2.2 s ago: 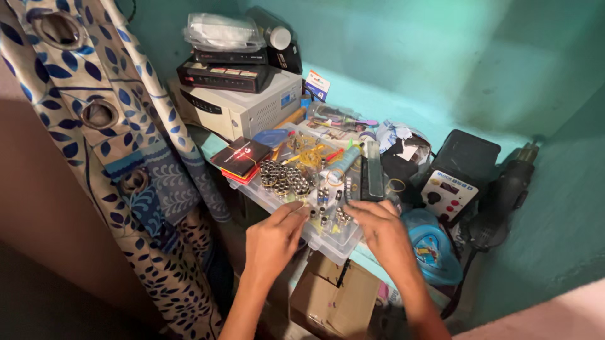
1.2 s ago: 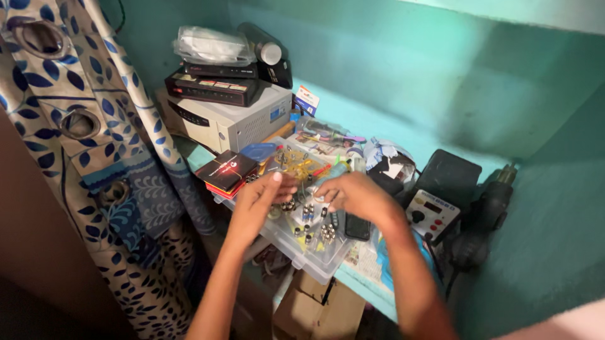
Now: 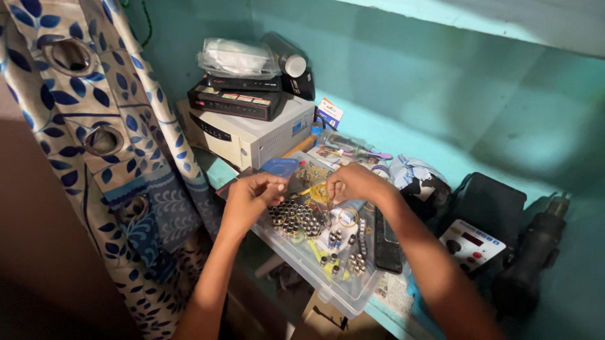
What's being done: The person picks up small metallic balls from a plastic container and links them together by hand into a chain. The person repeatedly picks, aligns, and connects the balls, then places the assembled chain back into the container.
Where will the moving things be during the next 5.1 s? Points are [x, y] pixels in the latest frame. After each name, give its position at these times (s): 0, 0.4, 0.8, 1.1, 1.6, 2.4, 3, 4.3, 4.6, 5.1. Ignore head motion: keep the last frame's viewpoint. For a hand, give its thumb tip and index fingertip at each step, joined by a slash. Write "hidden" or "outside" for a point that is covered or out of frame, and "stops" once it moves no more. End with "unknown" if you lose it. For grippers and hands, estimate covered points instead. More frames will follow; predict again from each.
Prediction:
small dark metal bead: hidden [312, 171] [280, 161] [203, 172] [262, 178] [265, 179] [280, 173] [271, 172] [271, 173] [271, 181]
left hand: [278, 185]/[284, 182] [313, 182]/[310, 167] [282, 166]/[282, 156] [207, 179]/[202, 172] [261, 183]/[256, 175] [266, 186]/[262, 179] [282, 179]/[277, 169] [272, 179]/[269, 170] [273, 179]/[270, 171] [274, 187]/[270, 180]
right hand: [338, 200]/[333, 196] [318, 169]/[318, 163] [344, 164]/[336, 164] [348, 169]/[337, 171] [325, 172]/[322, 169] [304, 154]/[301, 150] [299, 167]/[301, 164] [297, 177]/[301, 171] [297, 176]/[300, 170] [316, 154]/[314, 154]

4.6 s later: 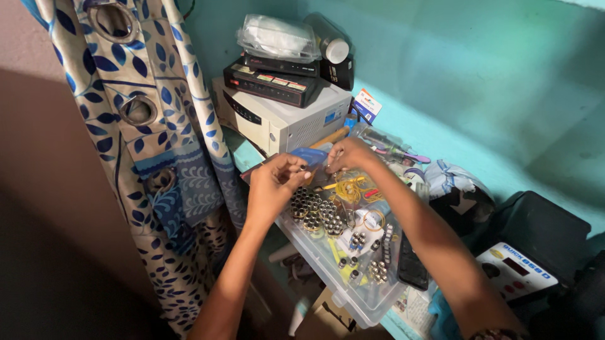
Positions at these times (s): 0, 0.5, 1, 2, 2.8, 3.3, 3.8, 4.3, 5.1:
handful of small metal pieces: hidden hidden [342, 164] [354, 153] [450, 213] [416, 289] [430, 280] [414, 297] hidden
small dark metal bead: [303, 168] [303, 176] [301, 208] hidden hidden hidden hidden hidden hidden
left hand: [305, 175]/[302, 165] [305, 183]/[302, 176] [303, 217]/[300, 202] [333, 211]/[333, 197] [373, 195]/[375, 192] [365, 285]/[365, 271] [358, 291]/[355, 261] [357, 278]/[358, 262] [352, 286]/[341, 267]
right hand: [328, 171]/[331, 165] [351, 151]/[348, 150] [340, 176]/[333, 170] [344, 162]/[342, 160] [462, 212]/[451, 188] [428, 307]/[407, 262] [429, 288]/[428, 265] [422, 301]/[415, 277] [374, 275]/[373, 268]

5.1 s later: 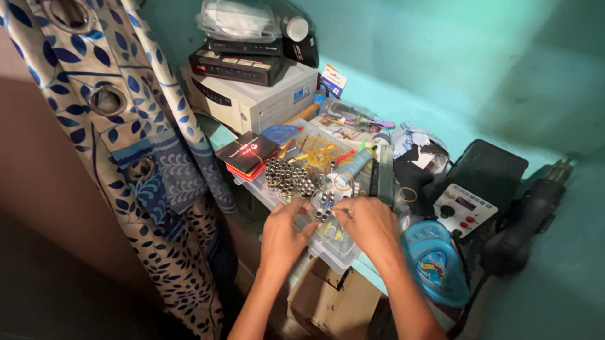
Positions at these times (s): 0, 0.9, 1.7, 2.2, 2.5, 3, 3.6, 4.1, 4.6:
small blue-lidded box: [280, 133] [280, 133] [280, 133] [280, 133] [280, 133] [280, 133] [280, 133] [273, 131] [267, 129]
handful of small metal pieces: hidden hidden [330, 205] [349, 215] [340, 219] hidden hidden [249, 188] [209, 154]
small dark metal bead: hidden hidden [296, 216] [298, 217] [302, 210] [309, 211] hidden hidden hidden
left hand: [317, 225]/[307, 210] [315, 221]/[306, 207] [311, 217]/[302, 208] [299, 222]/[294, 211] [301, 215]/[297, 204] [307, 210]/[306, 200] [251, 209]/[271, 199] [221, 174]/[244, 162] [172, 142]/[208, 131]
right hand: [336, 214]/[336, 209] [333, 157]/[338, 153] [308, 215]/[313, 206] [332, 218]/[334, 204] [328, 226]/[329, 210] [319, 223]/[324, 208] [285, 210]/[278, 208] [261, 146]/[257, 142] [280, 137]/[278, 131]

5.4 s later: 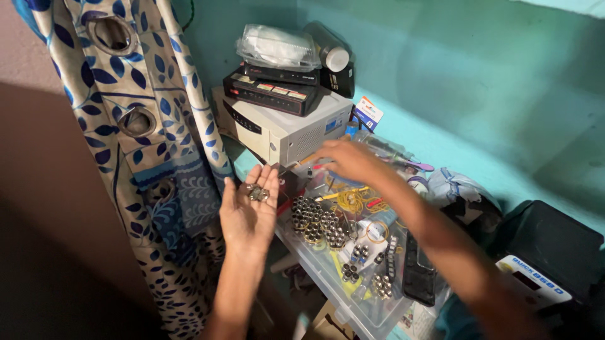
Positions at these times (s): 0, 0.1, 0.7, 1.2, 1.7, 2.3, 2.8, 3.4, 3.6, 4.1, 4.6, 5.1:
small blue-lidded box: [342, 177] [344, 177] [356, 179] stops
handful of small metal pieces: [257, 193] [254, 197] [264, 227] [295, 244] [291, 260] [290, 258] [290, 255] [286, 255] [285, 257] [290, 256] stops
small shiny metal bead: [311, 173] [314, 171] [337, 156] [394, 224] [385, 251] [375, 258] hidden hidden hidden hidden hidden hidden
left hand: [226, 178]/[259, 169] [221, 182]/[255, 172] [232, 212]/[269, 199] [266, 226]/[301, 216] [261, 241]/[297, 231] [261, 238]/[295, 229] [260, 237]/[295, 228] [257, 238]/[292, 228] [255, 239]/[289, 229] [262, 239]/[296, 227] stops
right hand: [325, 169]/[319, 160] [319, 173]/[307, 166] [341, 165]/[334, 149] [399, 233]/[388, 221] [397, 248]/[379, 246] [392, 262]/[376, 247] [377, 274]/[379, 258] [368, 281]/[376, 259] [386, 261]/[392, 241] [402, 257]/[394, 234] [392, 266]/[377, 245] [390, 269]/[374, 247]

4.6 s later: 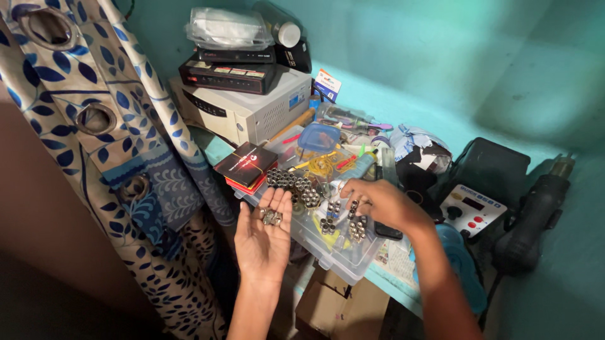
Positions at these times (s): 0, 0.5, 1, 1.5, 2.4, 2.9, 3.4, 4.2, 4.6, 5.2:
small blue-lidded box: [319, 138] [319, 138] [319, 138] [319, 137] [298, 127] stops
handful of small metal pieces: [271, 217] [270, 216] [294, 178] [255, 166] [274, 156] [284, 151] [290, 151] stops
left hand: [241, 204]/[272, 192] [241, 203]/[270, 192] [275, 161]/[298, 157] [232, 149]/[256, 145] [255, 138]/[278, 136] [266, 133]/[290, 131] [272, 134]/[295, 133] stops
right hand: [359, 210]/[344, 194] [358, 213]/[342, 196] [363, 163]/[353, 144] [333, 132]/[331, 122] [348, 146]/[340, 139] [354, 155]/[344, 152] [353, 147]/[351, 146] [358, 165]/[335, 151] [362, 166]/[337, 148] [355, 161]/[341, 149]

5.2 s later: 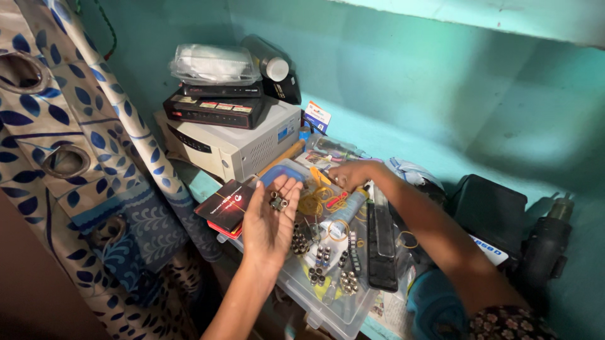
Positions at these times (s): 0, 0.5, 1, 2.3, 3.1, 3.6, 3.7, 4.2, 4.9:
handful of small metal pieces: [277, 201] [275, 203] [279, 201] [268, 203] [274, 204] [271, 212] [272, 212] [273, 216] [270, 230]
left hand: [258, 183]/[284, 178] [255, 184]/[281, 181] [259, 183]/[285, 179] [248, 187]/[273, 181] [254, 187]/[278, 184] [251, 194]/[276, 191] [251, 195]/[276, 190] [252, 199]/[278, 193] [245, 212]/[275, 204]
right hand: [346, 196]/[332, 183] [348, 190]/[336, 180] [362, 194]/[352, 191] [325, 177]/[310, 173] [341, 197]/[327, 188] [352, 195]/[328, 181] [349, 192]/[328, 181] [340, 161]/[337, 164] [348, 161]/[347, 151]

